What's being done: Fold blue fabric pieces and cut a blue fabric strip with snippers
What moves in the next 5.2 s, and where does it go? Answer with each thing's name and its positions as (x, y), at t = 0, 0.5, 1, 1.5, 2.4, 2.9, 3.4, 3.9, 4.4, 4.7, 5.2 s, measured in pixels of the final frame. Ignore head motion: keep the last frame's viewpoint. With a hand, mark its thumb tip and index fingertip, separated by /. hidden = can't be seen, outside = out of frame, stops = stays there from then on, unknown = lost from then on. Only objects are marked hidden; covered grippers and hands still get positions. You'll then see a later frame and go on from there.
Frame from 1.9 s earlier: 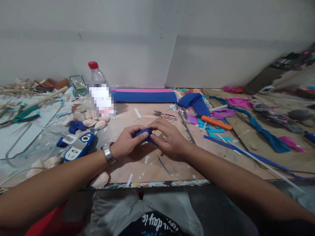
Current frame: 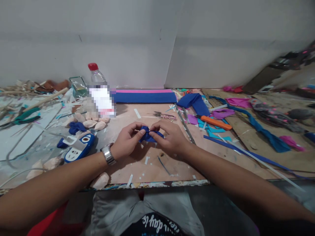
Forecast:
left hand: (147, 130)/(147, 129) (147, 131)/(149, 130) (147, 131)/(150, 130) (149, 133)/(151, 133) (147, 132)/(150, 134) (148, 135)/(154, 134) (153, 139)/(151, 137) (152, 137)/(151, 135) (149, 133)/(149, 131) (150, 132)/(150, 132) (151, 135)/(152, 137)
right hand: (150, 133)/(151, 132) (149, 133)/(151, 134) (149, 133)/(153, 134) (149, 133)/(151, 135) (149, 134)/(150, 134) (149, 138)/(139, 132) (150, 138)/(142, 134) (148, 138)/(144, 132) (149, 135)/(152, 135) (150, 134)/(153, 134) (148, 140)/(143, 129)

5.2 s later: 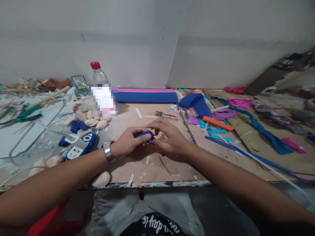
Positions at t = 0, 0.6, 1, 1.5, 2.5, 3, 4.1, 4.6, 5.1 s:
small folded blue fabric piece: (147, 136) (147, 133) (148, 130) (150, 128) (152, 127) (152, 127) (152, 127) (151, 131) (153, 132)
left hand: (153, 135)/(153, 137) (155, 138)/(151, 129) (154, 136)/(149, 126) (150, 131)/(144, 138) (149, 129)/(147, 133) (151, 132)/(149, 137) (146, 132)/(140, 136) (154, 141)/(153, 135) (150, 134)/(152, 133)
right hand: (149, 140)/(145, 129) (150, 136)/(147, 130) (150, 134)/(149, 128) (150, 133)/(150, 127) (152, 131)/(153, 124) (151, 131)/(154, 124) (152, 131)/(154, 125) (149, 135)/(150, 129) (150, 136)/(152, 132)

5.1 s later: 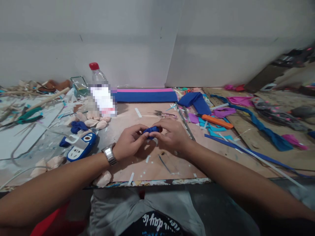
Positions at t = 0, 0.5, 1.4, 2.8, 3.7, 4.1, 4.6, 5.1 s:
left hand: (150, 133)/(151, 133) (154, 144)/(151, 140) (152, 139)/(153, 136) (150, 134)/(151, 137) (147, 133)/(148, 136) (147, 134)/(146, 139) (148, 133)/(147, 138) (150, 135)/(153, 135)

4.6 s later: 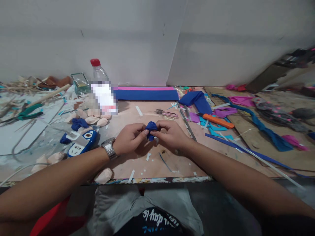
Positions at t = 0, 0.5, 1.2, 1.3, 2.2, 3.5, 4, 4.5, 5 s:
small folded blue fabric piece: (152, 128) (151, 126) (151, 125) (151, 125) (147, 123) (150, 126) (151, 127) (150, 129) (150, 133)
left hand: (149, 131)/(148, 136) (151, 134)/(154, 133) (152, 135)/(153, 138) (152, 133)/(155, 134) (151, 129)/(153, 130) (147, 130)/(141, 134) (147, 133)/(142, 138) (149, 136)/(144, 140) (148, 137)/(142, 141)
right hand: (150, 132)/(153, 135) (152, 130)/(153, 134) (151, 130)/(153, 134) (151, 129)/(155, 134) (155, 126)/(157, 125) (154, 128)/(159, 127) (154, 126)/(159, 126) (152, 130)/(155, 128) (153, 131)/(146, 128)

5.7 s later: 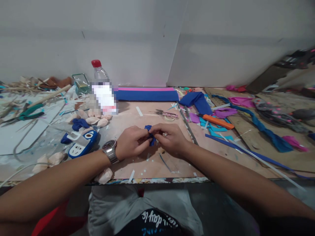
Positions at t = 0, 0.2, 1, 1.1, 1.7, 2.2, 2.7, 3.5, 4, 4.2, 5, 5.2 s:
small folded blue fabric piece: (151, 134) (151, 131) (149, 131) (148, 130) (147, 127) stops
left hand: (151, 139)/(144, 143) (153, 140)/(143, 143) (156, 135)/(152, 139) (156, 133)/(152, 137) (152, 131)/(151, 133) (152, 132)/(150, 133) (152, 132)/(152, 134) (153, 134)/(151, 137) (151, 132)/(146, 142) (152, 133)/(146, 142) (150, 130)/(147, 139) (149, 131)/(146, 139)

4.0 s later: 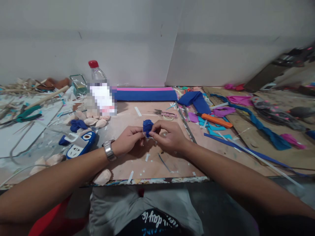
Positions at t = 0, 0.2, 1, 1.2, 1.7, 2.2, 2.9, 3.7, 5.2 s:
small folded blue fabric piece: (148, 127) (148, 127) (146, 126) (146, 126) (146, 128) (149, 131) (153, 132) (152, 136) (150, 138)
right hand: (150, 133)/(152, 134) (151, 132)/(152, 132) (152, 133)/(146, 133) (151, 133)/(147, 133) (149, 135)/(150, 132) (148, 138)/(144, 124) (149, 135)/(152, 130) (147, 132)/(150, 131) (147, 133)/(149, 131)

